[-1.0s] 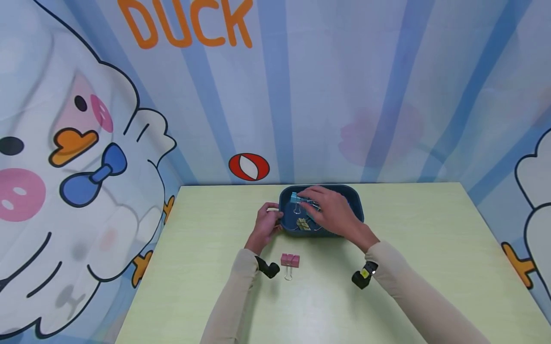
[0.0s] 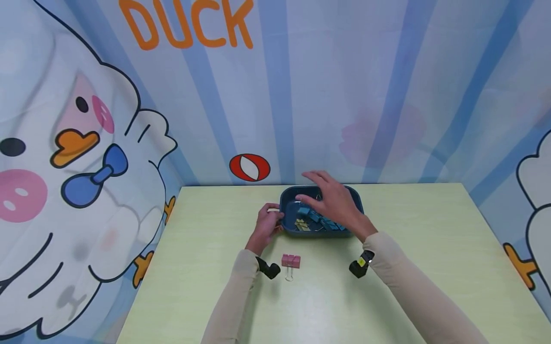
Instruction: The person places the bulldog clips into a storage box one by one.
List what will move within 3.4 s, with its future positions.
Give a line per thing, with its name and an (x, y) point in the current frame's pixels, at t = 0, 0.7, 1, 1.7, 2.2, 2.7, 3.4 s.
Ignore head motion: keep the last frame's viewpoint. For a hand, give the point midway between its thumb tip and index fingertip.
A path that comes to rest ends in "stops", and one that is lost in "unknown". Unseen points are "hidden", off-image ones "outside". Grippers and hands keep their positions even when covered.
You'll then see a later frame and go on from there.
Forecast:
pink bulldog clip: (291, 262) (291, 262) (291, 262) (291, 262) (293, 262) (298, 243) (308, 204)
right hand: (298, 186) (290, 230) (290, 254) (291, 255) (292, 254) (299, 238) (309, 203)

